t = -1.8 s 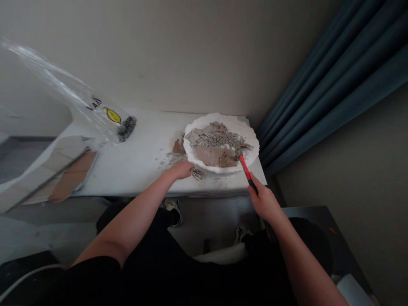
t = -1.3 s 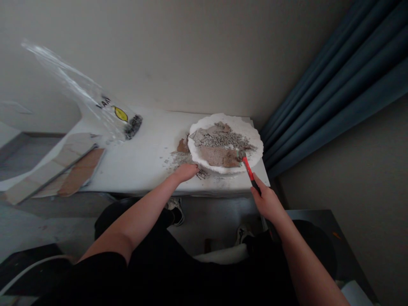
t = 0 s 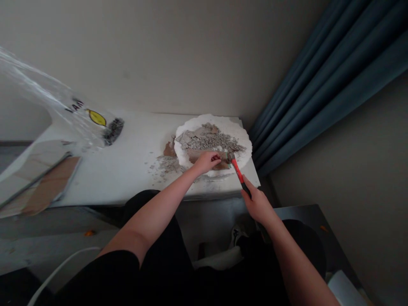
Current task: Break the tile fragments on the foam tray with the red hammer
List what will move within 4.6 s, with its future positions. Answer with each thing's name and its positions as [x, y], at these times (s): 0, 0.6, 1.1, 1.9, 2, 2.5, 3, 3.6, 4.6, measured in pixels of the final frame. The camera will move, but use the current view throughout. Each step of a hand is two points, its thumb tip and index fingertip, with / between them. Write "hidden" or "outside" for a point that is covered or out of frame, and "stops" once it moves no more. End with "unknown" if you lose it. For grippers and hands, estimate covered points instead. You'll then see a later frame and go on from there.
left hand: [221, 162]/[221, 162] [222, 162]/[221, 162] [222, 161]/[221, 162] [222, 163]/[222, 153] [222, 164]/[222, 154] [221, 164]/[221, 154] [222, 164]/[221, 154] [215, 160]/[216, 147] [185, 183]/[188, 183]

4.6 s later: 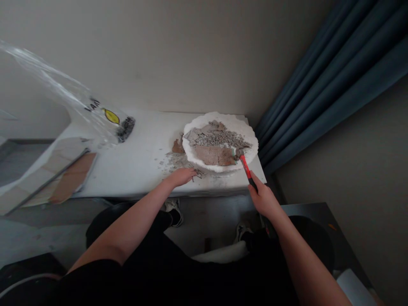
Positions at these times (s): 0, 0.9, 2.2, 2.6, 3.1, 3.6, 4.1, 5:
left hand: [192, 178]/[195, 178] [189, 182]/[191, 182] [226, 156]/[223, 156] [229, 156]/[227, 156] [230, 157]/[227, 157] [230, 158]/[228, 157] [230, 159]/[229, 152] [230, 159]/[228, 151]

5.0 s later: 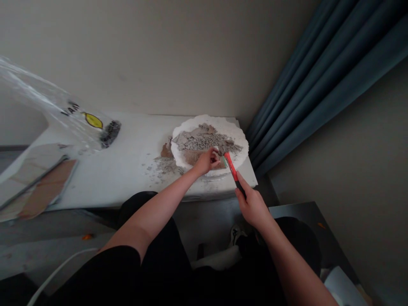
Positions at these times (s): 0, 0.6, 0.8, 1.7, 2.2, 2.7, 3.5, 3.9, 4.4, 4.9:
left hand: [220, 164]/[218, 155] [220, 164]/[219, 155] [220, 164]/[219, 155] [215, 163]/[218, 153] [211, 162]/[215, 153] [206, 163]/[208, 160] [182, 181]/[185, 180] [189, 183]/[190, 185] [191, 188]/[194, 186] [211, 156]/[210, 156]

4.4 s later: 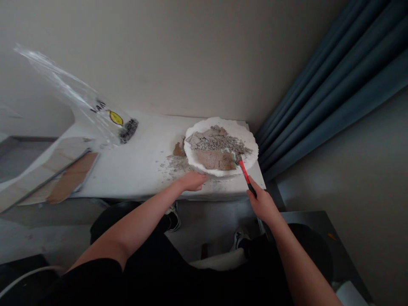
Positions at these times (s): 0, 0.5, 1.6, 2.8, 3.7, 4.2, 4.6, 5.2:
left hand: [201, 186]/[204, 185] [223, 157]/[222, 156] [230, 162]/[231, 162] [230, 165]/[231, 155] [231, 164]/[230, 152] [232, 165]/[231, 153] [227, 163]/[228, 150] [210, 188]/[208, 189]

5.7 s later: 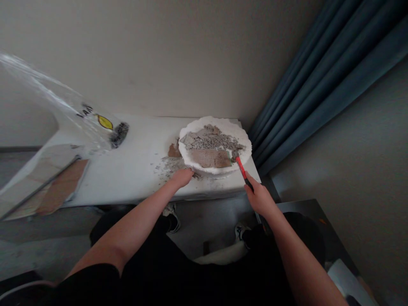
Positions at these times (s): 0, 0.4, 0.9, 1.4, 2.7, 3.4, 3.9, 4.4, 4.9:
left hand: [190, 177]/[193, 177] [193, 176]/[194, 176] [206, 181]/[208, 180] [227, 159]/[225, 159] [227, 160]/[227, 159] [228, 162]/[225, 152] [228, 162]/[226, 153] [225, 162]/[226, 151] [219, 157]/[222, 149]

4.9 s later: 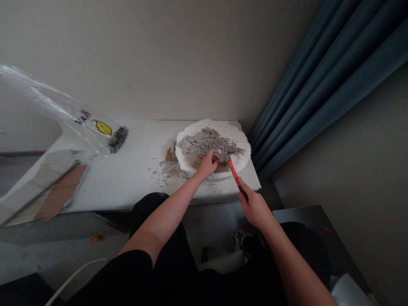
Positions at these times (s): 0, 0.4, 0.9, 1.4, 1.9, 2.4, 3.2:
red hammer with black grip: [234, 173] [232, 175] [241, 168] [235, 157] [234, 158] [236, 164] [236, 164]
left hand: [216, 162]/[219, 153] [213, 162]/[218, 155] [211, 169]/[214, 168] [203, 173]/[202, 164] [167, 171]/[163, 163] [165, 184]/[162, 179] [173, 207]/[167, 200]
right hand: [241, 193]/[240, 177] [239, 194]/[238, 178] [244, 185]/[245, 170] [237, 168]/[240, 159] [236, 171]/[239, 162] [242, 190]/[252, 174] [238, 200]/[245, 186]

